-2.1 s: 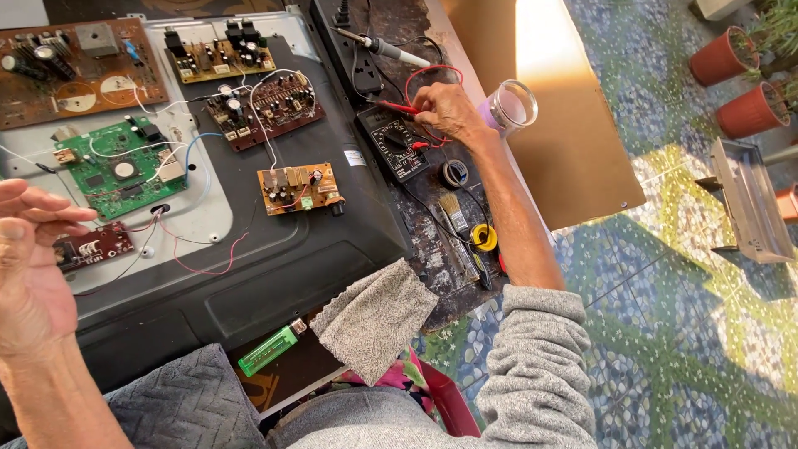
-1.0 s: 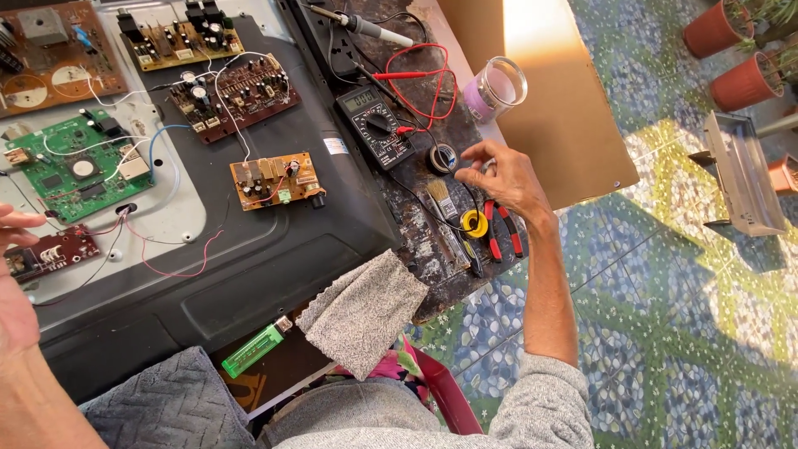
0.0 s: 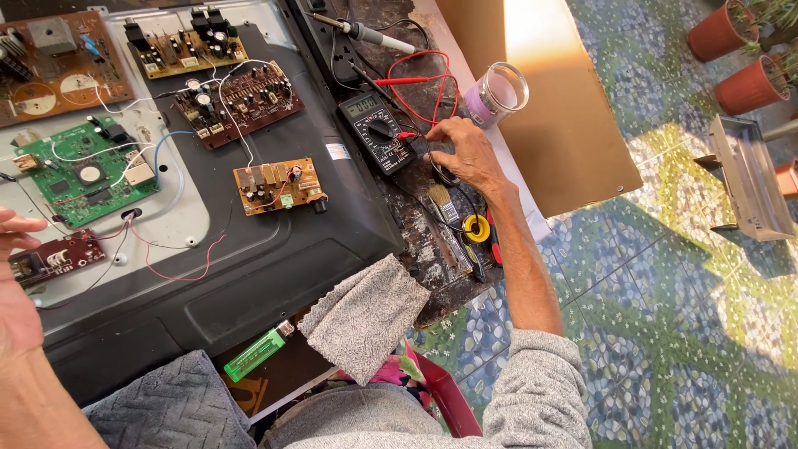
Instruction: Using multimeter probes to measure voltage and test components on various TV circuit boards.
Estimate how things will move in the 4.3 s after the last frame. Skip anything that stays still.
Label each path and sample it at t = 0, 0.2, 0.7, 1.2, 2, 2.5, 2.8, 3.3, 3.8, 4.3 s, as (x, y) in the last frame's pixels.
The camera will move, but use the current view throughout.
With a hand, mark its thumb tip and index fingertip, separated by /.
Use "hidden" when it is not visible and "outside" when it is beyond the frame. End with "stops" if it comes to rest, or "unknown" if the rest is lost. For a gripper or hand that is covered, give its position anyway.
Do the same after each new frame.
black multimeter probe: (374, 85) (374, 85) (377, 80) (381, 83) (391, 91) (399, 102) stops
right hand: (428, 158)/(429, 143) (414, 163)/(427, 156) (423, 152)/(427, 154) (397, 101)/(395, 97) (412, 107)/(410, 98) (445, 169)/(447, 168) (481, 242)/(484, 242) (397, 228)/(400, 226) (282, 217)/(275, 145) (299, 196)/(273, 149)

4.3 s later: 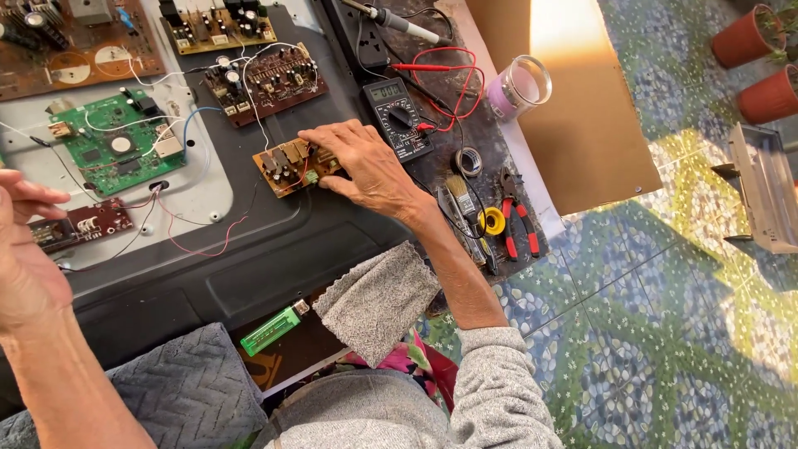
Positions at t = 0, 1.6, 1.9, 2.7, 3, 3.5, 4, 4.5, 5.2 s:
left hand: (2, 188)/(26, 175) outside/(24, 219) unknown
right hand: (323, 182)/(302, 134) (309, 71)/(301, 29) (312, 83)/(304, 56) (308, 94)/(307, 77) (312, 93)/(306, 78) (309, 92)/(304, 81) (308, 93)/(302, 80) (306, 94)/(300, 81) (302, 96)/(296, 79)

